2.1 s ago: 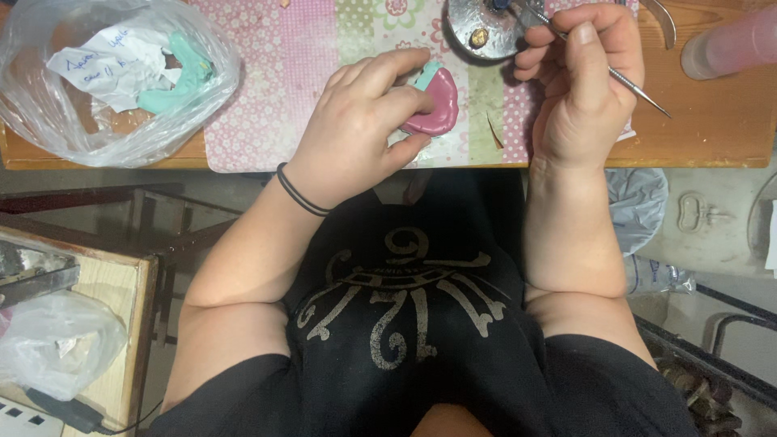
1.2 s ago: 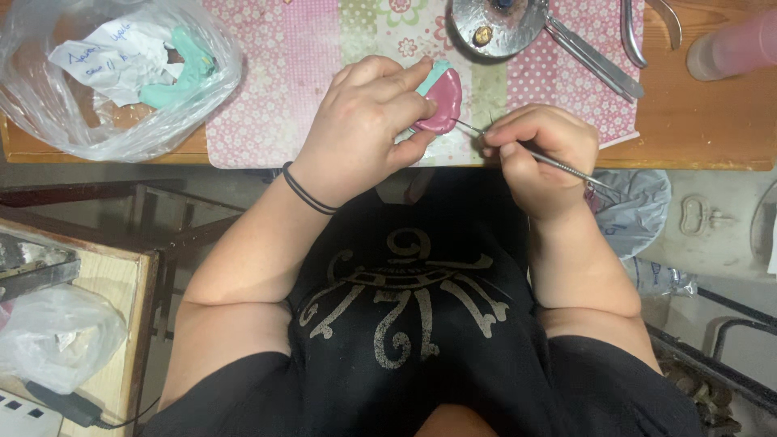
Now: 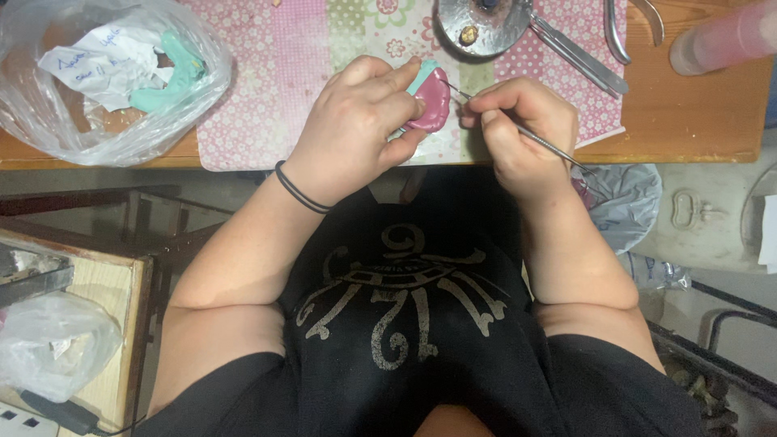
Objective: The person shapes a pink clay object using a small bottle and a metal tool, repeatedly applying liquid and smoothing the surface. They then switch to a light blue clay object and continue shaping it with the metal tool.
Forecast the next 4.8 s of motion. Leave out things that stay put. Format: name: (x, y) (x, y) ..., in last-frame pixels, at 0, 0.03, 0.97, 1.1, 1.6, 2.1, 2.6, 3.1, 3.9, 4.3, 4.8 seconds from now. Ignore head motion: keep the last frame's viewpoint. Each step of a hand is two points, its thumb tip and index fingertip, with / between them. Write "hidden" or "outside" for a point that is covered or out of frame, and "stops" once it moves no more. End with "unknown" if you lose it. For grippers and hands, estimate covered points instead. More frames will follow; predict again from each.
pink wax plate on teal dental cast: (429, 98) (429, 97) (422, 106) (408, 123) hidden hidden hidden hidden (98, 87) stops
light teal U-shaped dental cast: (174, 79) (174, 79) (174, 79) (174, 79) (174, 79) (180, 70) (179, 73) (165, 130) (353, 127) (373, 119) (375, 119)
thin pointed metal wax carver: (517, 126) (518, 126) (559, 12) (612, 51) stops
left hand: (429, 124)/(417, 114) (430, 125)/(417, 113) (431, 124)/(434, 85) (419, 136)/(404, 100) unknown
right hand: (489, 107)/(475, 111) (489, 108)/(474, 110) (635, 10)/outside outside (261, 129)/(212, 127) (237, 98)/(216, 97) (234, 91)/(191, 67) (198, 121)/(163, 55) (411, 119)/(395, 163) (406, 119)/(397, 162) (414, 130)/(404, 164)

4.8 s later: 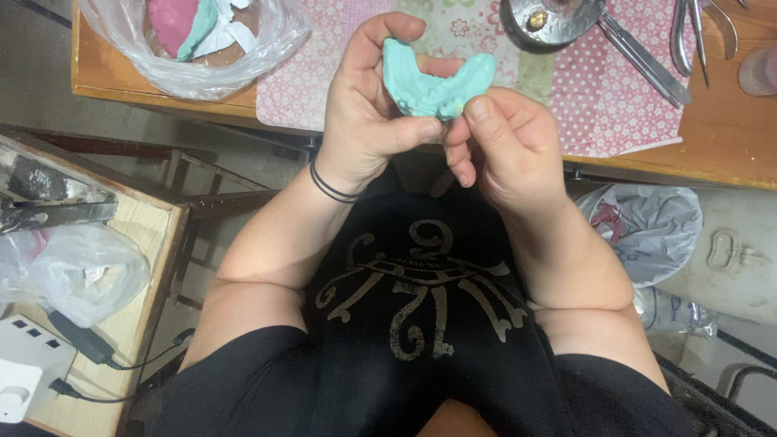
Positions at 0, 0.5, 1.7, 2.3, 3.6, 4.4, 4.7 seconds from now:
light teal U-shaped dental cast: (435, 90) (405, 55) (457, 71) (451, 81) (450, 102) (436, 79) (451, 89)
flat-handled metal scalpel: (647, 62) (647, 62) (627, 45) (666, 33) hidden (552, 62) (527, 98)
left hand: (444, 129)/(414, 36) (408, 85)/(364, 1) (470, 95)/(432, 12) (469, 114)/(430, 18) (464, 141)/(448, 24) (442, 116)/(408, 9) (432, 101)/(438, 19)
right hand: (473, 102)/(454, 138) (512, 143)/(504, 123) (664, 75)/(656, 50) (700, 63)/(691, 24) (477, 126)/(563, 118) (539, 89)/(551, 55) (489, 142)/(556, 116)

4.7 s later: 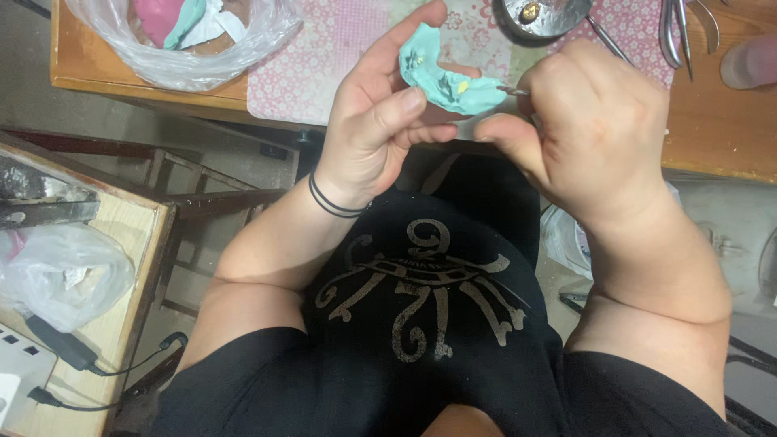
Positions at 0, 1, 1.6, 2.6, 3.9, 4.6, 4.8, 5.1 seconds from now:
light teal U-shaped dental cast: (444, 83) (439, 106) (444, 94) (445, 82) (382, 69) (352, 43) (357, 45) (359, 44)
flat-handled metal scalpel: (520, 92) (518, 122) (501, 103) (489, 85) (574, 43) (518, 80) (502, 90) (503, 133)
left hand: (426, 95)/(430, 14) (417, 145)/(436, 8) (426, 124)/(424, 39) (434, 103)/(422, 45) (374, 89)/(371, 46) (375, 68)/outside (376, 68)/outside (379, 69)/outside
right hand: (482, 136)/(547, 111) (456, 169)/(554, 145) (460, 141)/(545, 124) (457, 116)/(537, 103) (549, 62)/(537, 99) (462, 120)/(437, 136) (484, 90)/(467, 107) (480, 122)/(451, 142)

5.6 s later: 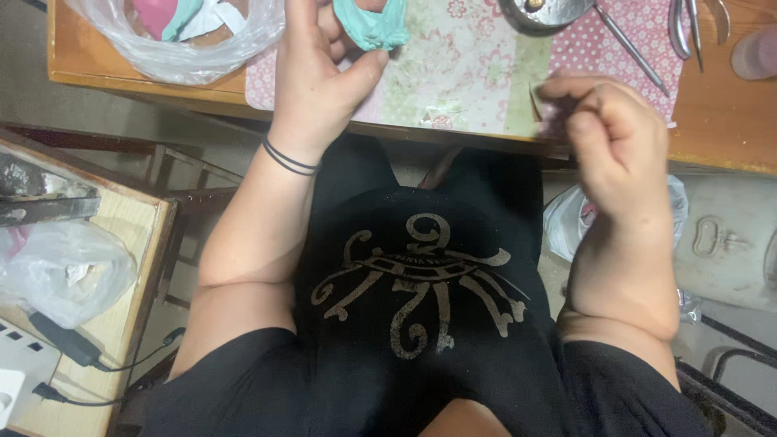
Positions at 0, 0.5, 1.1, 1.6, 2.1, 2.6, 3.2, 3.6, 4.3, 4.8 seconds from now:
light teal U-shaped dental cast: (370, 24) (374, 13) (455, 76) (470, 81) (461, 69) (460, 67) (426, 51) (445, 72) (435, 64) (432, 68)
flat-handled metal scalpel: hidden hidden hidden (523, 81) (507, 65) (501, 75) (534, 89) (558, 99) (478, 93) (477, 99)
left hand: (380, 53)/outside (382, 45)/outside (443, 86)/(441, 22) (453, 90)/(453, 41) (452, 77)/(439, 45) (449, 75)/(434, 34) (426, 87)/(393, 17) (443, 106)/(409, 16) (432, 107)/(393, 10) (438, 110)/(386, 19)
right hand: (574, 109)/(567, 134) (585, 152)/(594, 159) (559, 95)/(540, 70) (469, 139)/(575, 106) (467, 103)/(551, 86) (461, 103)/(543, 91) (543, 87)/(527, 67) (496, 97)/(514, 81) (491, 107)/(494, 93) (481, 123)/(491, 103)

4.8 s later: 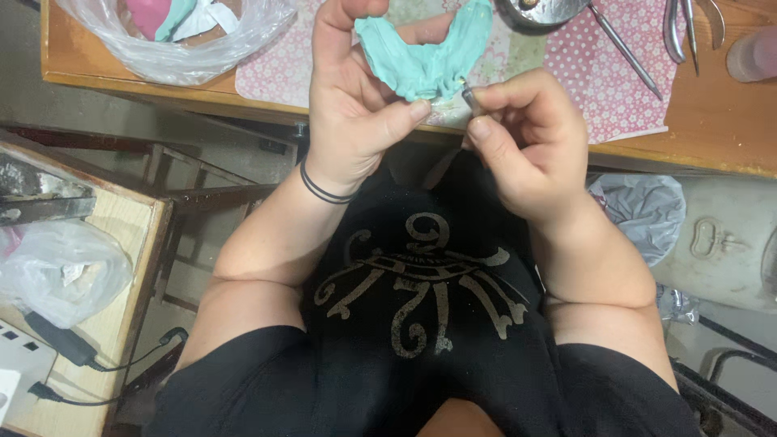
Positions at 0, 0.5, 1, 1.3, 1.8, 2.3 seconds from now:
light teal U-shaped dental cast: (425, 67) (431, 67) (449, 83) (443, 76) (430, 69) (435, 80)
flat-handled metal scalpel: (471, 98) (529, 108) (490, 111) (483, 137) (548, 91) hidden
left hand: (430, 109)/(378, 18) (436, 104)/(391, 19) (453, 121)/(412, 41) (434, 105)/(404, 51) (430, 103)/(386, 28) (436, 114)/(397, 17)
right hand: (475, 123)/(485, 103) (515, 116)/(527, 88) (473, 124)/(502, 139) (471, 155)/(513, 153) (524, 78)/(537, 85) (508, 119)/(516, 132)

